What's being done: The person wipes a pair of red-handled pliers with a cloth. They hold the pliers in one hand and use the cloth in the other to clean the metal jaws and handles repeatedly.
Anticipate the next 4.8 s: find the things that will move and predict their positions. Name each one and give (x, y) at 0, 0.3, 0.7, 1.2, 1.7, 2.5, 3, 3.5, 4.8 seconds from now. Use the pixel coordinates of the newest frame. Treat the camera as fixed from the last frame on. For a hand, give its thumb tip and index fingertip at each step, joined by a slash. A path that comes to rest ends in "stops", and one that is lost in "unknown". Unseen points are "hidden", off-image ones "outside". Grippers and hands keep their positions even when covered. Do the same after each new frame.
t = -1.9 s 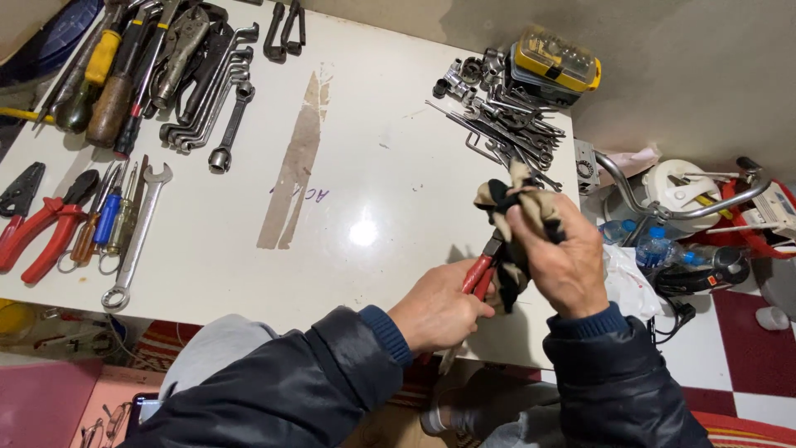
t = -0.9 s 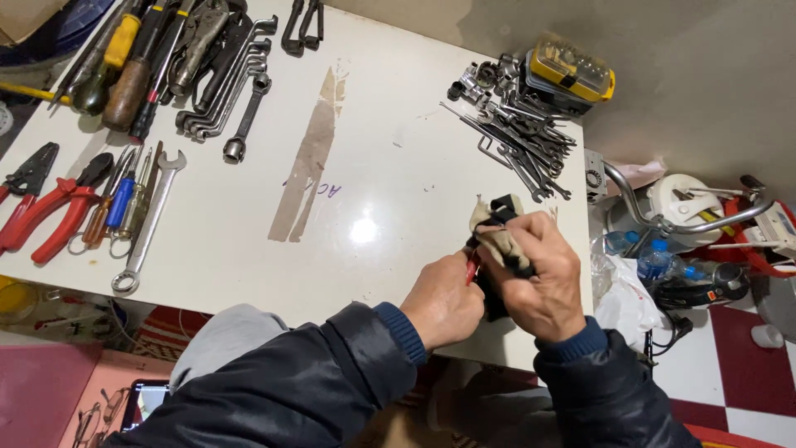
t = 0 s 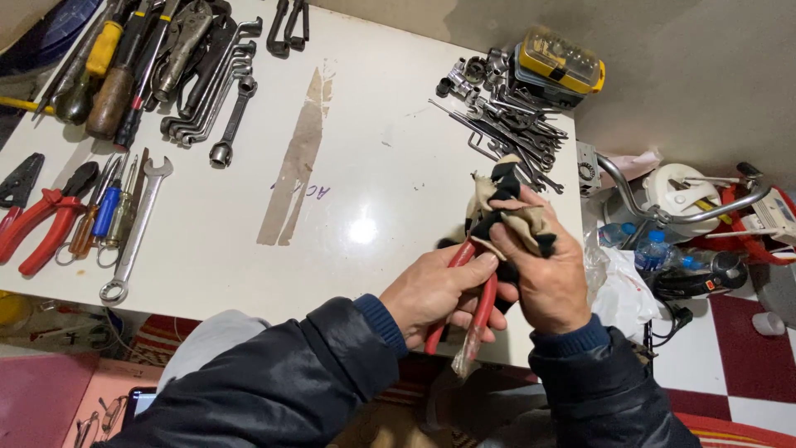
red-handled combination pliers: (476, 263) (474, 252) (433, 232) (407, 205) (368, 172) (433, 243) (450, 228) (452, 228) (453, 249)
black and beige striped cloth: (507, 218) (546, 202) (496, 215) (493, 244) (448, 262) (461, 203) (481, 204) (489, 211) (478, 201)
left hand: (500, 255)/(504, 271) (490, 254)/(502, 262) (468, 251)/(461, 237) (440, 231)/(433, 215) (405, 203)/(398, 183) (468, 270)/(461, 268) (468, 262)/(470, 254) (474, 261)/(467, 264) (443, 271)/(445, 273)
right hand: (489, 227)/(494, 211) (567, 181)/(563, 168) (519, 186)/(488, 172) (546, 180)/(523, 187) (456, 298)/(458, 273) (440, 212)/(461, 189) (480, 167)/(460, 180) (486, 176)/(484, 177) (480, 191)/(493, 175)

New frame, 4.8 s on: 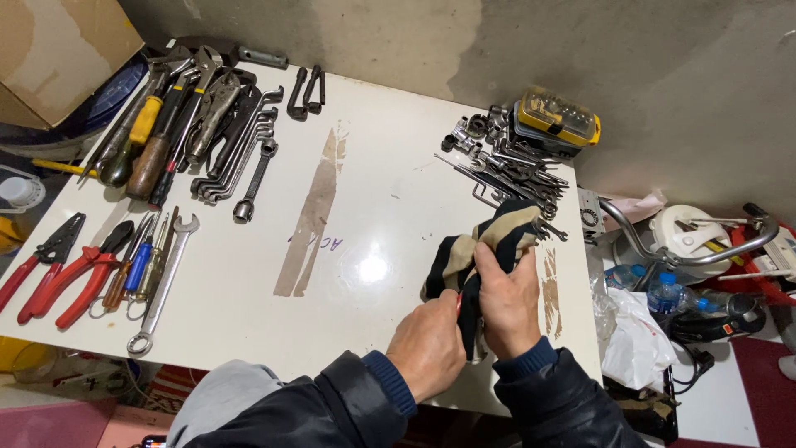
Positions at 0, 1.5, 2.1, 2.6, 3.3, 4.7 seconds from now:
red-handled combination pliers: (459, 300) (490, 293) (452, 260) (447, 291) (488, 294) (472, 287)
black and beige striped cloth: (481, 255) (511, 248) (509, 254) (458, 234) (492, 231) (483, 235)
left hand: (450, 321)/(452, 323) (498, 322)/(508, 337) (463, 281)/(474, 275) (474, 309)/(487, 307) (497, 327)/(504, 326) (489, 313)/(494, 308)
right hand: (483, 247)/(495, 230) (552, 209)/(502, 203) (517, 228)/(517, 227) (463, 272)/(474, 255) (500, 237)/(526, 240) (490, 258)/(505, 226)

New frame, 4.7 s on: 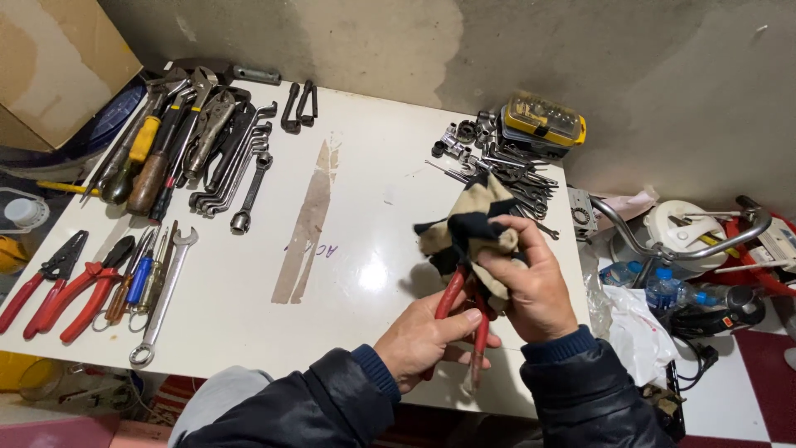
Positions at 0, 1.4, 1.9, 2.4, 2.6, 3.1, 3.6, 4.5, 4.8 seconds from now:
red-handled combination pliers: (464, 287) (474, 285) (467, 293) (455, 294) (455, 291) (451, 301) (464, 307) (465, 305) (451, 304)
black and beige striped cloth: (473, 236) (505, 234) (502, 243) (509, 248) (504, 247) (494, 242) (480, 252) (505, 244) (455, 240)
left hand: (481, 312)/(487, 307) (486, 308)/(502, 316) (500, 354)/(459, 270) (463, 335)/(469, 294) (462, 331)/(473, 314) (458, 331)/(470, 319) (459, 346)/(485, 293) (460, 340)/(479, 297) (452, 330)/(448, 327)
right hand: (481, 258)/(493, 226) (498, 232)/(523, 221) (495, 238)/(522, 232) (521, 227)/(534, 225) (531, 224)/(542, 222) (498, 246)/(501, 236) (505, 219)/(508, 217) (540, 216)/(533, 215) (464, 259)/(461, 248)

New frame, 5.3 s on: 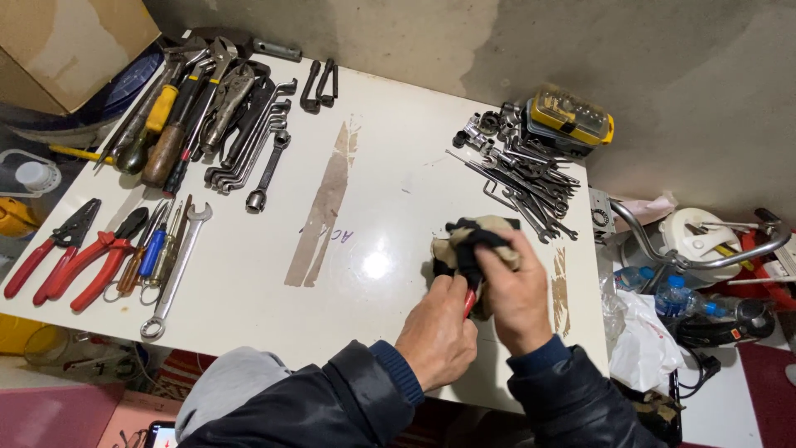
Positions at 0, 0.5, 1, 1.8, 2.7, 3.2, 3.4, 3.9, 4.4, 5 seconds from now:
red-handled combination pliers: (469, 300) (484, 297) (474, 304) (482, 303) (471, 305) (478, 300) (478, 290) (467, 286) (481, 284) (475, 299)
black and beige striped cloth: (475, 249) (499, 247) (475, 260) (498, 254) (487, 260) (495, 260) (495, 253) (511, 244) (525, 240) (498, 250)
left hand: (465, 323)/(464, 306) (482, 325)/(486, 287) (465, 329)/(468, 315) (485, 325)/(471, 329) (464, 327)/(463, 319) (473, 329)/(475, 334) (494, 327)/(474, 322) (486, 320)/(485, 318) (490, 318)/(484, 322) (478, 319)/(464, 332)
right hand: (475, 250)/(474, 230) (529, 219)/(531, 233) (483, 242)/(471, 247) (509, 235)/(508, 230) (479, 244)/(482, 235) (487, 235)/(495, 224) (512, 220)/(495, 224) (538, 224)/(485, 228) (555, 216)/(551, 196) (528, 222)/(515, 225)

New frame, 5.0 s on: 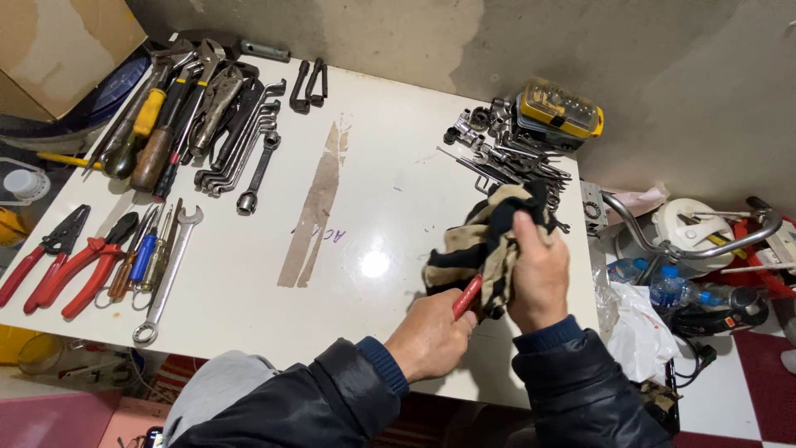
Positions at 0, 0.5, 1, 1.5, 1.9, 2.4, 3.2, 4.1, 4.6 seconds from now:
red-handled combination pliers: (469, 294) (466, 290) (469, 294) (463, 292) (478, 294) (467, 292) (469, 291) (475, 295) (493, 283)
black and beige striped cloth: (490, 244) (490, 245) (488, 243) (481, 213) (500, 242) (469, 240) (490, 240) (494, 247) (499, 241)
left hand: (473, 314)/(459, 327) (472, 311)/(464, 327) (472, 312)/(461, 326) (462, 313)/(456, 322) (479, 316)/(462, 328) (481, 304)/(461, 323) (477, 306)/(462, 308) (484, 309)/(468, 315) (505, 309)/(515, 326)
right hand: (519, 215)/(507, 219) (511, 218)/(504, 221) (500, 220)/(497, 203) (473, 233)/(472, 213) (523, 211)/(513, 220) (483, 238)/(488, 228) (496, 225)/(500, 228) (508, 223)/(515, 217) (526, 218)/(503, 199)

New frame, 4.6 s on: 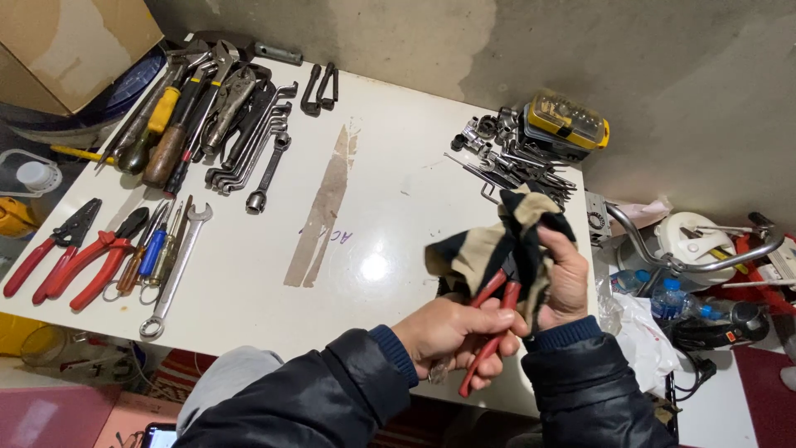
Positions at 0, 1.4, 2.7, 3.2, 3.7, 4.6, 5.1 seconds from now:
red-handled combination pliers: (501, 291) (481, 294) (473, 275) (485, 291) (490, 294) (475, 285) (472, 284)
left hand: (513, 317)/(522, 335) (503, 313)/(504, 322) (489, 290)/(487, 303) (501, 308)/(511, 325) (506, 312)/(514, 328) (488, 311)/(489, 313) (474, 326)/(469, 318)
right hand: (535, 228)/(512, 208) (502, 248)/(491, 218) (536, 224)/(513, 212) (514, 228)/(520, 216) (525, 228)/(524, 220) (506, 249)/(511, 229) (502, 250)/(509, 227)

